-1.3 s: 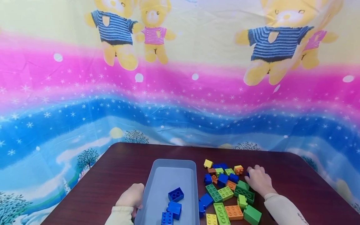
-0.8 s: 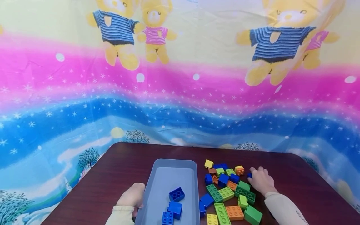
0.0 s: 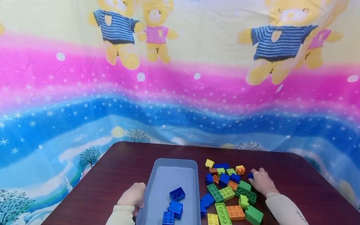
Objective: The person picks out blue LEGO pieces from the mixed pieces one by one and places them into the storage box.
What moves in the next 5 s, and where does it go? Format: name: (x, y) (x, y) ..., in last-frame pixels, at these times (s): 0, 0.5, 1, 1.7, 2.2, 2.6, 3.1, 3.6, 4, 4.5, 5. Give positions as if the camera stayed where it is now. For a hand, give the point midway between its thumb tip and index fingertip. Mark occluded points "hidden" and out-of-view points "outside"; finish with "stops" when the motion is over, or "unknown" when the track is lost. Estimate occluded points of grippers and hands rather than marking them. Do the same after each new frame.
blue LEGO brick: (251, 176) (252, 173) (239, 168) (218, 176) (206, 189) (199, 202) (193, 212) (193, 217) stops
right hand: (253, 177) (253, 174) (238, 168) (215, 175) (202, 188) (194, 203) (188, 217) outside outside outside outside

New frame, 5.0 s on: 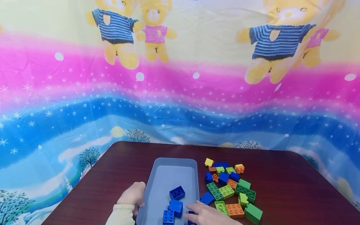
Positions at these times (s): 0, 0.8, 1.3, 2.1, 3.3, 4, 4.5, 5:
blue square LEGO brick: (223, 179) (223, 179) (223, 179) (223, 178) (223, 178) (222, 175) (217, 176) (211, 176)
right hand: (187, 224) (203, 199) (211, 193) (221, 180) (221, 179) (220, 175) (216, 175) (209, 176)

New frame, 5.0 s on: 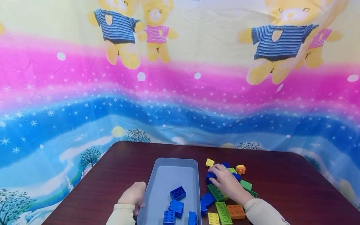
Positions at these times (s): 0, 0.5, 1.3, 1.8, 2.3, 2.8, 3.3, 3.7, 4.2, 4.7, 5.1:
blue square LEGO brick: (212, 176) (207, 179) (196, 187) (192, 195) (192, 202) stops
right hand: (210, 177) (206, 179) (194, 187) (190, 196) (190, 204) (190, 207) (191, 205) (194, 202) (200, 195) (209, 191) (214, 190)

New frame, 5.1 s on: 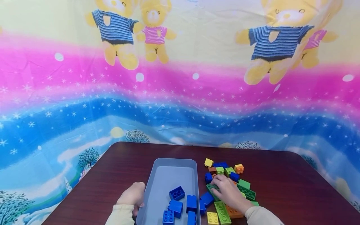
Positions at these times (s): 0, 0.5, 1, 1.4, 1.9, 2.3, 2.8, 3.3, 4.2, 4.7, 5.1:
small blue LEGO brick: (235, 177) (235, 177) (235, 177) (235, 177) (235, 177) (233, 177) (233, 176) (233, 176) (232, 173) (227, 172) (220, 171)
right hand: (212, 190) (218, 185) (223, 182) (227, 180) (232, 179) (233, 181) (234, 180) (234, 179) (233, 174) (230, 173) (223, 173)

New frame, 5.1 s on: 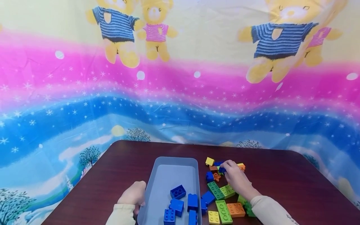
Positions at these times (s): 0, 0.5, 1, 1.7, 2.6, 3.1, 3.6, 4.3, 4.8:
small blue LEGO brick: (222, 170) (214, 172) (209, 173) (201, 176) (192, 190) stops
right hand: (225, 172) (216, 174) (211, 175) (204, 179) (194, 191) (194, 196) (194, 196) (205, 184) (214, 177)

